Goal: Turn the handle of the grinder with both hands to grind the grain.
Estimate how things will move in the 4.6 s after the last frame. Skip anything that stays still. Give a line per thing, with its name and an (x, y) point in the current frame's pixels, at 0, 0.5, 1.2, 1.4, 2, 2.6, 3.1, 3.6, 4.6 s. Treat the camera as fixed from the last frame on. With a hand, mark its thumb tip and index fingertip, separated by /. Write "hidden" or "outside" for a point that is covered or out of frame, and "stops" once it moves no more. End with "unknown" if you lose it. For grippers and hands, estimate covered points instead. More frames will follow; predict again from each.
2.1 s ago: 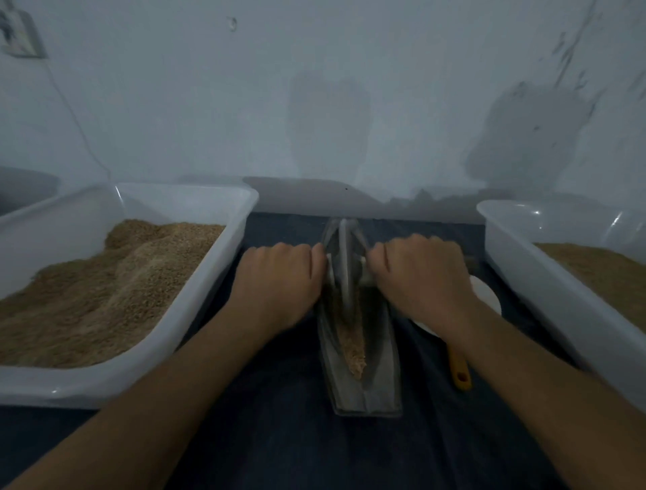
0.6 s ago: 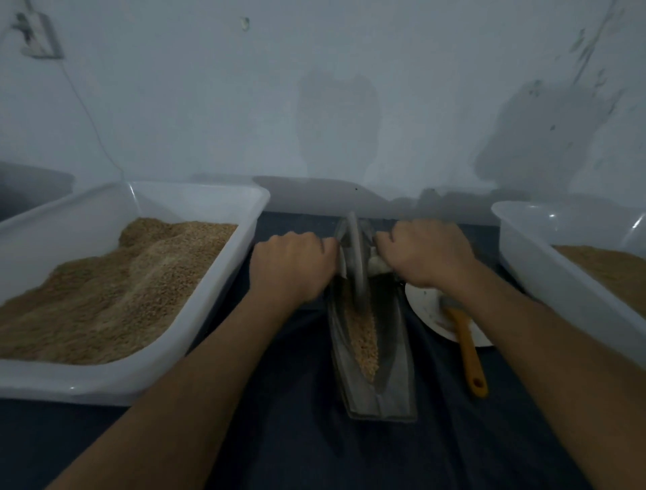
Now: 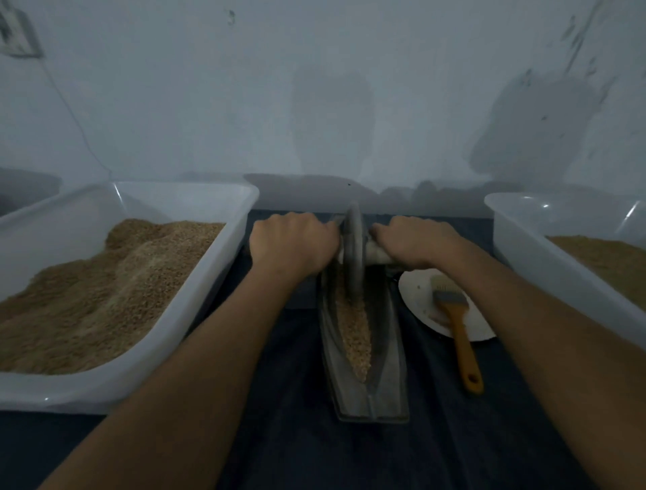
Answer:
metal grinding wheel with wrapped handles: (353, 252) (347, 292) (356, 296) (349, 265) (347, 296) (356, 262) (353, 261) (354, 296) (350, 282)
left hand: (322, 220)/(306, 239) (313, 278)/(304, 295) (314, 275)/(304, 301) (318, 250)/(306, 262) (310, 279)/(299, 304) (322, 239)/(311, 248) (317, 250)/(309, 255) (317, 280)/(306, 302) (318, 261)/(310, 280)
right hand: (380, 230)/(388, 243) (386, 253)/(407, 292) (402, 265)/(417, 303) (387, 237)/(403, 258) (391, 259)/(412, 300) (385, 246)/(400, 253) (379, 235)/(393, 249) (396, 262)/(411, 299) (389, 254)/(412, 286)

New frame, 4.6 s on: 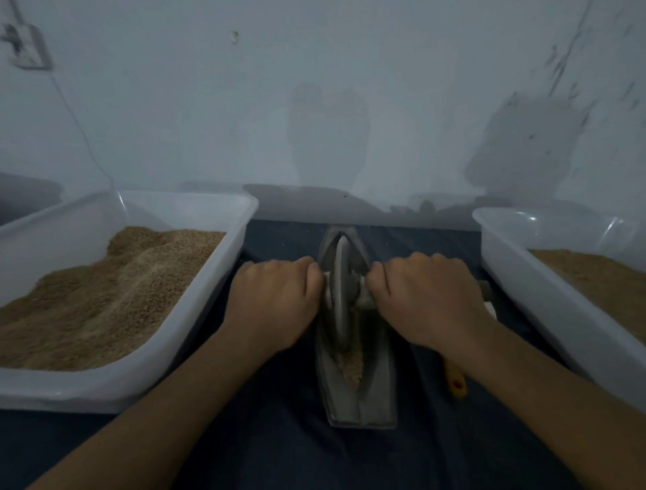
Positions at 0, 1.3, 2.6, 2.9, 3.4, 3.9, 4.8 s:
metal grinding wheel with wrapped handles: (343, 289) (350, 274) (351, 265) (350, 273) (344, 270) (346, 300) (358, 299)
left hand: (314, 269)/(305, 287) (318, 248)/(307, 263) (325, 237)/(309, 250) (314, 248)/(308, 264) (306, 251)/(301, 264) (311, 281)/(301, 305) (322, 266)/(307, 289)
right hand: (380, 264)/(401, 294) (380, 260)/(397, 269) (379, 248)/(389, 261) (386, 252)/(396, 266) (377, 242)/(388, 260) (386, 275)/(400, 305) (393, 281)/(402, 313)

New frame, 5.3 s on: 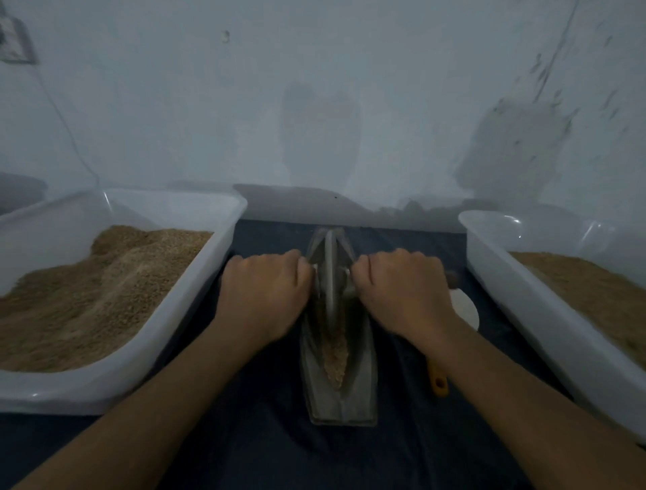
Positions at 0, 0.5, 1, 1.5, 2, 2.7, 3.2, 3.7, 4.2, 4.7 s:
metal grinding wheel with wrapped handles: (331, 281) (336, 264) (334, 302) (333, 268) (339, 268) (329, 289) (333, 282) (335, 256) (335, 289) (329, 280)
left hand: (302, 265)/(290, 282) (304, 243)/(294, 257) (297, 279)/(286, 303) (304, 250)/(294, 260) (309, 240)/(294, 258) (294, 268)/(285, 287) (300, 256)/(291, 277) (302, 236)/(295, 247) (302, 267)/(295, 271) (300, 259)/(296, 255)
right hand: (364, 260)/(379, 286) (365, 245)/(373, 258) (372, 282)/(388, 310) (362, 246)/(373, 260) (366, 253)/(375, 261) (363, 263)/(381, 290) (367, 265)/(385, 289) (356, 238)/(368, 253) (370, 263)/(383, 296) (365, 256)/(380, 287)

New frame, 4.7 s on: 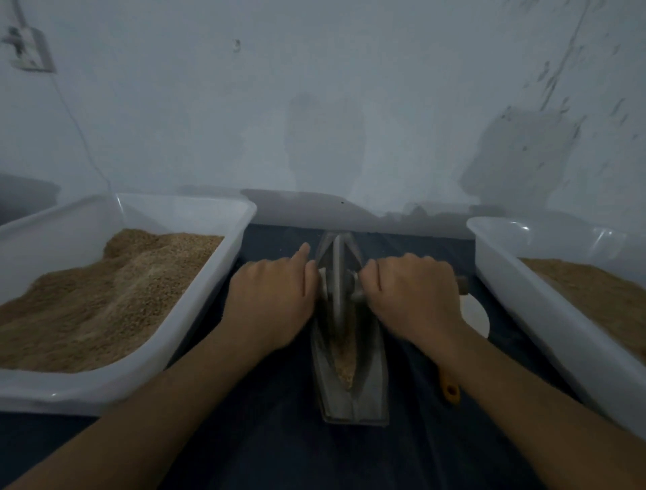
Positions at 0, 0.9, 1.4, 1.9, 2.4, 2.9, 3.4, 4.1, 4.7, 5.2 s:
metal grinding wheel with wrapped handles: (339, 285) (342, 303) (341, 268) (347, 267) (339, 302) (336, 268) (349, 273) (343, 289) (339, 287) (323, 275)
orange-handled brush: (448, 381) (448, 381) (448, 381) (448, 381) (448, 381) (448, 381) (448, 381) (448, 381) (448, 381) (438, 329)
left hand: (310, 264)/(305, 260) (312, 286)/(303, 255) (314, 253)/(302, 267) (319, 245)/(307, 262) (308, 283)/(300, 309) (315, 253)/(302, 266) (324, 245)/(310, 263) (317, 261)/(298, 296) (305, 248)/(290, 300) (283, 245)/(284, 296)
right hand: (376, 261)/(390, 292) (379, 281)/(394, 308) (366, 244)/(385, 263) (370, 243)/(382, 264) (377, 278)/(393, 306) (369, 250)/(376, 263) (381, 258)/(390, 274) (381, 269)/(389, 292) (433, 309)/(420, 325) (450, 330)/(423, 328)

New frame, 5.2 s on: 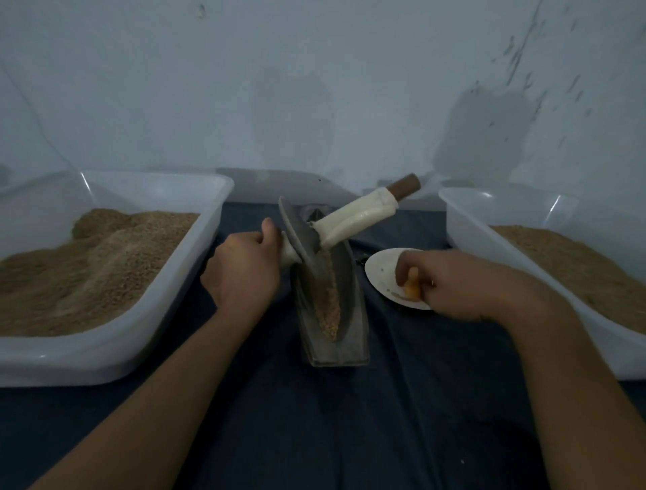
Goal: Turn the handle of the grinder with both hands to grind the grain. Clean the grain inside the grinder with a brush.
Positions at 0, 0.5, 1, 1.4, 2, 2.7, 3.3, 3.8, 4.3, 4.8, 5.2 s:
metal grinding wheel with wrapped handles: (305, 242) (288, 230) (275, 220) (270, 220) (270, 220) (276, 225) (281, 225) (279, 227) (280, 228) (303, 248) (291, 244)
orange-handled brush: (413, 283) (397, 200) (340, 225) (357, 216) (357, 216) (373, 226) (354, 256) (353, 261) (395, 224) (442, 223) (434, 285)
left hand: (264, 214)/(267, 265) (241, 218)/(262, 257) (235, 217)/(262, 245) (232, 217)/(258, 240) (235, 218)/(260, 241) (238, 221)/(264, 247) (243, 225)/(263, 253) (236, 225)/(258, 254) (231, 224)/(249, 257) (255, 214)/(260, 259) (235, 218)/(254, 256)
right hand: (424, 287)/(399, 287) (405, 187)/(404, 196) (353, 213)/(345, 225) (374, 194)/(367, 208) (372, 195)/(371, 214) (395, 178)/(382, 211) (367, 199)/(364, 243) (359, 201)/(362, 247) (433, 163)/(409, 201) (432, 214)/(430, 230) (424, 311)/(412, 295)

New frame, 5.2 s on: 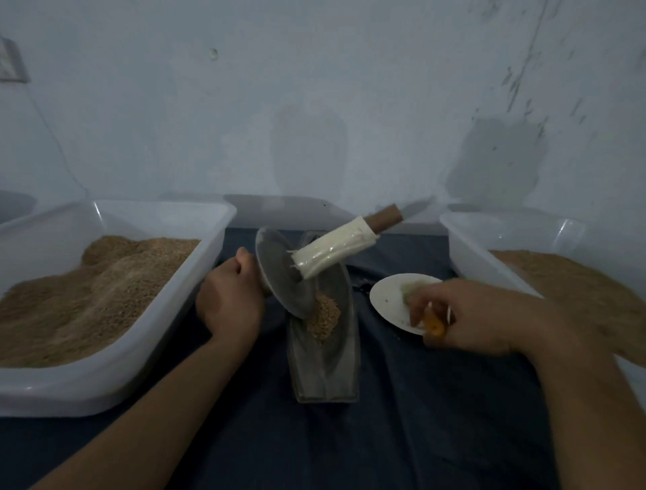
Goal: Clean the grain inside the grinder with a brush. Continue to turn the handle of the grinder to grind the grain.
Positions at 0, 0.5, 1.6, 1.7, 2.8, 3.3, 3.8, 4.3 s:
metal grinding wheel with wrapped handles: (289, 271) (303, 276) (324, 283) (321, 274) (326, 269) (326, 279) (327, 291) (321, 296)
orange-handled brush: (429, 316) (427, 359) stops
left hand: (233, 246)/(252, 283) (255, 241)/(262, 283) (280, 282)/(278, 272) (277, 280)/(275, 271) (276, 278)/(277, 262) (276, 281)/(279, 266) (283, 286)/(281, 278) (276, 299)/(280, 288)
right hand: (423, 342)/(410, 325) (456, 236)/(444, 220) (366, 288)/(364, 281) (376, 283)/(370, 277) (372, 278)/(372, 267) (376, 291)/(371, 279) (375, 308)/(370, 292) (369, 301)/(372, 292)

